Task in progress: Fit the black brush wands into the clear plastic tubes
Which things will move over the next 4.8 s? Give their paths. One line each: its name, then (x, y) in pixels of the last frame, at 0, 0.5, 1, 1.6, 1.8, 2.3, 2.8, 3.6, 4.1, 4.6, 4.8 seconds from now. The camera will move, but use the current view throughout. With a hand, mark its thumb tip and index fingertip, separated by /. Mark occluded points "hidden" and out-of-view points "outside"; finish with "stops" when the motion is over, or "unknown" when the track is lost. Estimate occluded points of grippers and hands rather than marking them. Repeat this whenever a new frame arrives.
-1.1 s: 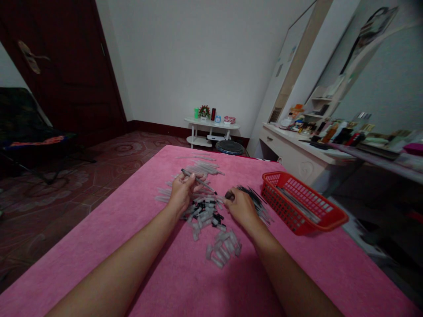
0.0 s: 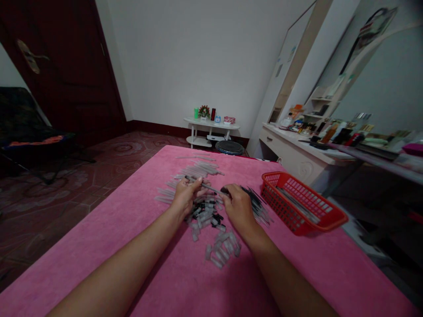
translucent pen tube: (200, 184) (203, 186) (207, 188) (199, 198) (200, 199) (205, 197) (303, 199) hidden hidden hidden hidden
thin black wand: hidden hidden hidden hidden hidden hidden hidden hidden (236, 203) (210, 204) (208, 205)
left hand: (204, 178)/(200, 179) (205, 180)/(206, 183) (207, 184)/(207, 183) (185, 180)/(187, 193) (187, 180)/(188, 194) (196, 173)/(204, 184) (176, 196)/(184, 187) (177, 206)/(187, 200) (176, 205)/(182, 202) (175, 203)/(184, 196) (176, 204)/(185, 198)
right hand: (224, 195)/(221, 194) (224, 197)/(222, 197) (224, 203)/(227, 205) (215, 202)/(211, 203) (214, 203)/(212, 205) (212, 202)/(210, 203) (313, 196)/(314, 195) (242, 209)/(239, 203) (245, 210)/(244, 207) (221, 211)/(214, 206) (221, 211)/(215, 206)

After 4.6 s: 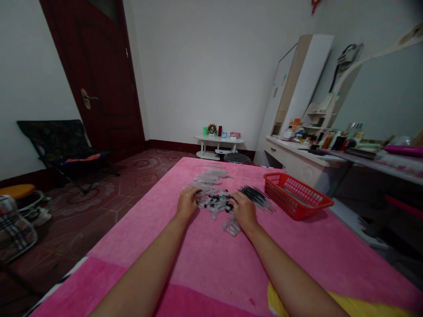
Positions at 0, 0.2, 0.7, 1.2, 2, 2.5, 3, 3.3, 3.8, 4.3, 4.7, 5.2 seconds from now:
thin black wand: (223, 195) (222, 196) (220, 196) (215, 184) hidden hidden hidden hidden hidden hidden hidden hidden
left hand: (197, 196)/(203, 191) (198, 196)/(204, 193) (202, 198)/(208, 195) (197, 192)/(202, 188) (200, 193)/(205, 189) (204, 196)/(209, 192) (204, 197)/(210, 194) (203, 198)/(211, 193) (203, 200)/(212, 194) (202, 201)/(212, 195) (203, 202)/(213, 196) (207, 200)/(215, 196)
right hand: (232, 200)/(227, 197) (232, 200)/(228, 197) (232, 201)/(226, 198) (220, 184)/(220, 179) (228, 201)/(228, 201) (222, 195)/(217, 191) (221, 196)/(219, 193) (222, 193)/(220, 191) (217, 197)/(215, 194) (218, 197)/(215, 195) (217, 198)/(214, 195) (217, 195)/(217, 200)

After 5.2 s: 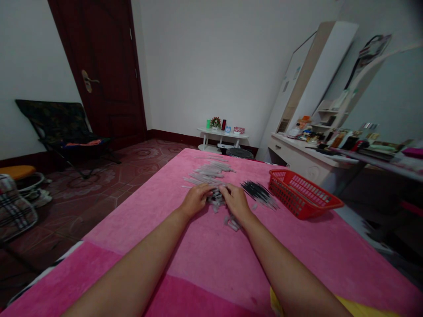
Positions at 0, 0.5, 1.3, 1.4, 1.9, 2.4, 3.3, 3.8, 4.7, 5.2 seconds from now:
translucent pen tube: (204, 188) (204, 188) (203, 188) (203, 188) (203, 189) (203, 189) (194, 181) (199, 182) stops
left hand: (210, 193)/(218, 188) (210, 193)/(218, 190) (211, 194)/(218, 190) (211, 194)/(218, 191) (210, 194)/(219, 190) (211, 194)/(219, 191) (190, 174)/(184, 171) (195, 175)/(191, 179) stops
right hand: (221, 187)/(220, 193) (221, 189)/(220, 194) (220, 190)/(220, 192) (221, 190)/(221, 195) (220, 191)/(220, 193) (221, 189)/(221, 196) (218, 197)/(211, 191) (225, 184)/(226, 186) (219, 189)/(223, 191) (220, 190)/(219, 185)

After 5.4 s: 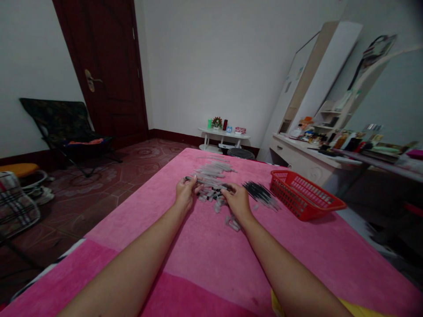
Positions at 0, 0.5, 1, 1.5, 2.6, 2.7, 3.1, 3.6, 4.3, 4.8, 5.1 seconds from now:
left hand: (198, 176)/(194, 178) (198, 176)/(194, 179) (203, 179)/(201, 180) (203, 179)/(202, 181) (203, 190)/(206, 186) (203, 192)/(206, 188) (201, 191)/(205, 186) (205, 192)/(207, 189) (209, 193)/(213, 188) (203, 196)/(215, 188) (207, 193)/(215, 189)
right hand: (222, 190)/(220, 185) (222, 191)/(220, 187) (225, 190)/(220, 186) (223, 191)/(223, 193) (291, 185)/(290, 183) (289, 181)/(287, 180) (267, 188)/(265, 187) (269, 200)/(269, 198) (292, 178)/(291, 174) (253, 199)/(252, 195) (254, 198)/(253, 196)

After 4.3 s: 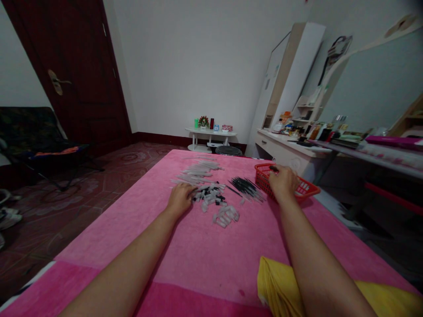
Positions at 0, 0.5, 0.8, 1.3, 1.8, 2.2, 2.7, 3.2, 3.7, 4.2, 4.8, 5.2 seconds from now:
translucent pen tube: hidden (195, 188) (195, 188) (195, 187) (195, 188) (197, 188) (198, 184) (186, 181) (194, 184) (194, 181) (192, 187) (193, 187)
thin black wand: hidden (231, 189) (232, 189) (221, 187) (219, 188) (214, 188) (213, 182) hidden hidden hidden hidden hidden
left hand: (195, 193)/(199, 188) (189, 197)/(201, 187) (192, 193)/(200, 189) (191, 192)/(198, 189) (192, 194)/(199, 190) (194, 194)/(200, 191) (194, 190)/(200, 187) (187, 183)/(190, 179) (194, 188)/(199, 183) (195, 182)/(198, 177) (203, 189)/(207, 185) (202, 189)/(207, 185)
right hand: (271, 170)/(271, 166) (238, 194)/(237, 191) (239, 193)/(238, 191) (230, 189)/(226, 188) (229, 189)/(225, 188) (227, 189)/(223, 188) (219, 179)/(219, 176) (225, 199)/(222, 196) stops

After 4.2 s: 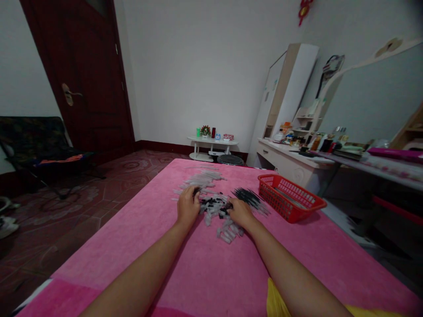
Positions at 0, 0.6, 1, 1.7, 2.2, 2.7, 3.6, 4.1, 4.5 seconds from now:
left hand: (199, 193)/(201, 188) (207, 201)/(211, 197) stops
right hand: (229, 211)/(227, 208) (231, 211)/(227, 208) (230, 211)/(227, 208) (228, 200)/(223, 196) (226, 200)/(222, 196) (225, 200)/(221, 196) (224, 200)/(222, 201) (223, 198)/(224, 205) (223, 197)/(224, 204)

